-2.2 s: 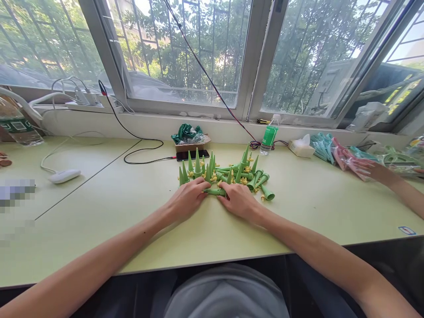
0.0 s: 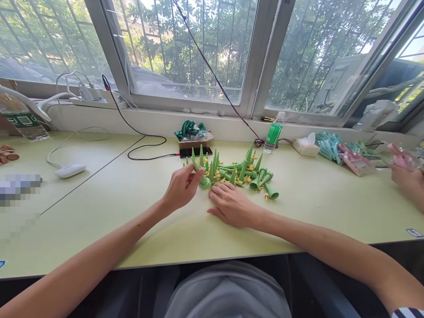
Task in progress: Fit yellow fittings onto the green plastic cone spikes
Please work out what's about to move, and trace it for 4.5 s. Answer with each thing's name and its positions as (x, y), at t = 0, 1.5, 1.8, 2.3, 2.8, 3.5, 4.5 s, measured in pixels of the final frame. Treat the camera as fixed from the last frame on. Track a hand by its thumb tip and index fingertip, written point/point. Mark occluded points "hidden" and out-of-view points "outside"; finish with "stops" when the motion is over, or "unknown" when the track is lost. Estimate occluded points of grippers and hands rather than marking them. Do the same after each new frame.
green plastic cone spike: (201, 177) (211, 189) (213, 189) stops
left hand: (204, 170)/(199, 178) (215, 185)/(205, 192) (217, 189)/(208, 195) (218, 189)/(208, 195) (221, 190)/(213, 196) (219, 190)/(211, 197) (218, 189)/(214, 194)
right hand: (208, 210)/(210, 199) (223, 200)/(225, 206) (223, 194)/(226, 199) (225, 190)/(224, 191) (224, 191)/(223, 190) (224, 190)/(222, 188) (222, 191)/(224, 196)

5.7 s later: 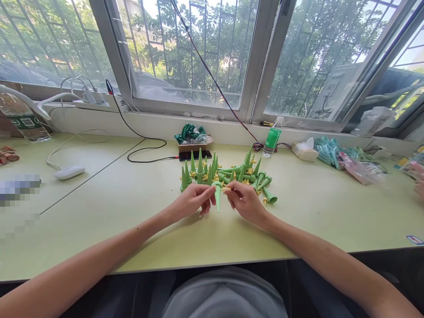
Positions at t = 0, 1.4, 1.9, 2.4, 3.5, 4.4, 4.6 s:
left hand: (216, 188)/(213, 206) (212, 180)/(216, 207) (216, 192)/(212, 205) (220, 200)/(215, 200) (216, 190)/(216, 207) (218, 197)/(218, 192) (219, 194)/(214, 190)

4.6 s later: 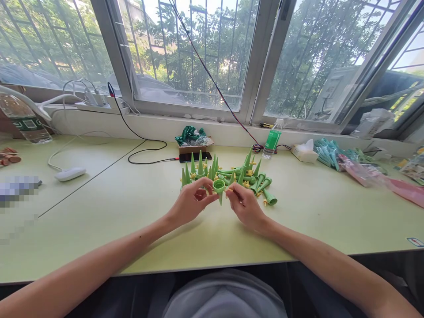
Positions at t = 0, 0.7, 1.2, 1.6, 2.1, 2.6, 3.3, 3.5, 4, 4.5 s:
green plastic cone spike: (219, 190) (216, 198) (218, 194) (218, 193) (219, 191) (219, 198) stops
left hand: (219, 196)/(215, 191) (214, 188)/(216, 208) (221, 201)/(217, 200) (220, 199)/(219, 196) (215, 189)/(216, 212) (217, 195)/(213, 208) (218, 201)/(219, 195) (219, 200)/(220, 195) (217, 198)/(220, 191) (216, 186)/(221, 210)

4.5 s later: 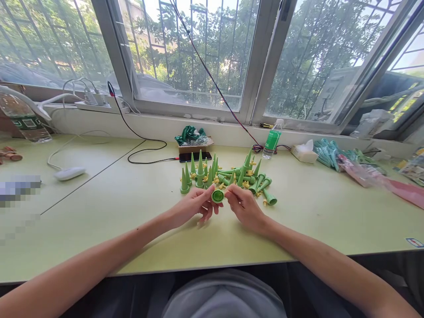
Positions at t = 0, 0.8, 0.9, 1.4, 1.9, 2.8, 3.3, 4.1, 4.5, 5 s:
green plastic cone spike: (217, 196) (219, 195) (218, 195) (221, 188) (218, 199) (219, 196) (221, 204) (219, 207) (219, 206) (221, 197)
left hand: (216, 186)/(221, 209) (221, 204)/(218, 205) (220, 204)/(222, 200) (219, 191)/(213, 196) (218, 193)/(214, 212) (221, 202)/(220, 199) (225, 201)/(221, 206) (222, 197)/(215, 206) (223, 197)/(214, 206) (220, 188)/(218, 195)

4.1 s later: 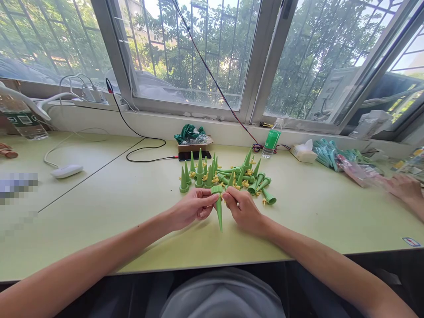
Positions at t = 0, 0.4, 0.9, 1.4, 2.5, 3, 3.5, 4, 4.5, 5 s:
green plastic cone spike: (219, 206) (217, 205) (219, 196) (221, 198) (213, 193) (213, 197) stops
yellow plastic fitting: hidden hidden hidden hidden hidden hidden (204, 192) (204, 183) (213, 191) (217, 192)
left hand: (221, 196)/(214, 205) (223, 196)/(213, 205) (219, 187)/(217, 194) (221, 202)/(221, 198) (216, 200)/(206, 203) (204, 193)/(207, 193) (202, 194)/(202, 195) (205, 186)/(203, 188) (213, 194)/(213, 193) (215, 196)/(218, 194)
right hand: (224, 194)/(232, 205) (223, 193)/(231, 204) (226, 186)/(233, 200) (226, 185)/(233, 204) (224, 187)/(233, 203) (224, 189)/(229, 198) (224, 193)/(223, 197) (223, 194)/(222, 197) (217, 203)/(216, 198) (218, 199)/(216, 197)

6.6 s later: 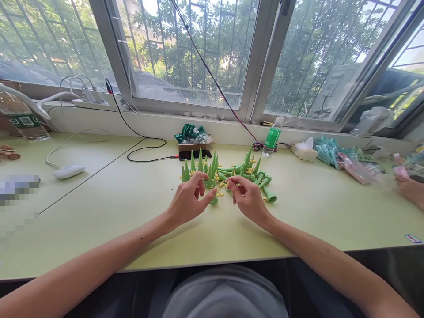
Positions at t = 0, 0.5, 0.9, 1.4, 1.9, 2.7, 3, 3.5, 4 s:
green plastic cone spike: (214, 199) (214, 193) (209, 186) (210, 186) (212, 187) stops
yellow plastic fitting: (227, 184) (228, 184) (227, 184) (226, 185) (221, 187) (221, 190) stops
left hand: (215, 190)/(209, 182) (216, 196)/(211, 197) (211, 188)/(205, 193) (212, 189)/(206, 194) (214, 191)/(206, 196) (216, 190)/(211, 195) (214, 191)/(207, 197) stops
right hand: (229, 183)/(227, 186) (229, 183)/(229, 187) (229, 185)/(229, 188) (228, 186)/(227, 189) (224, 189)/(224, 192) (222, 192)/(222, 193) (222, 191)/(223, 195) (221, 192)/(222, 191) (222, 193)/(224, 200)

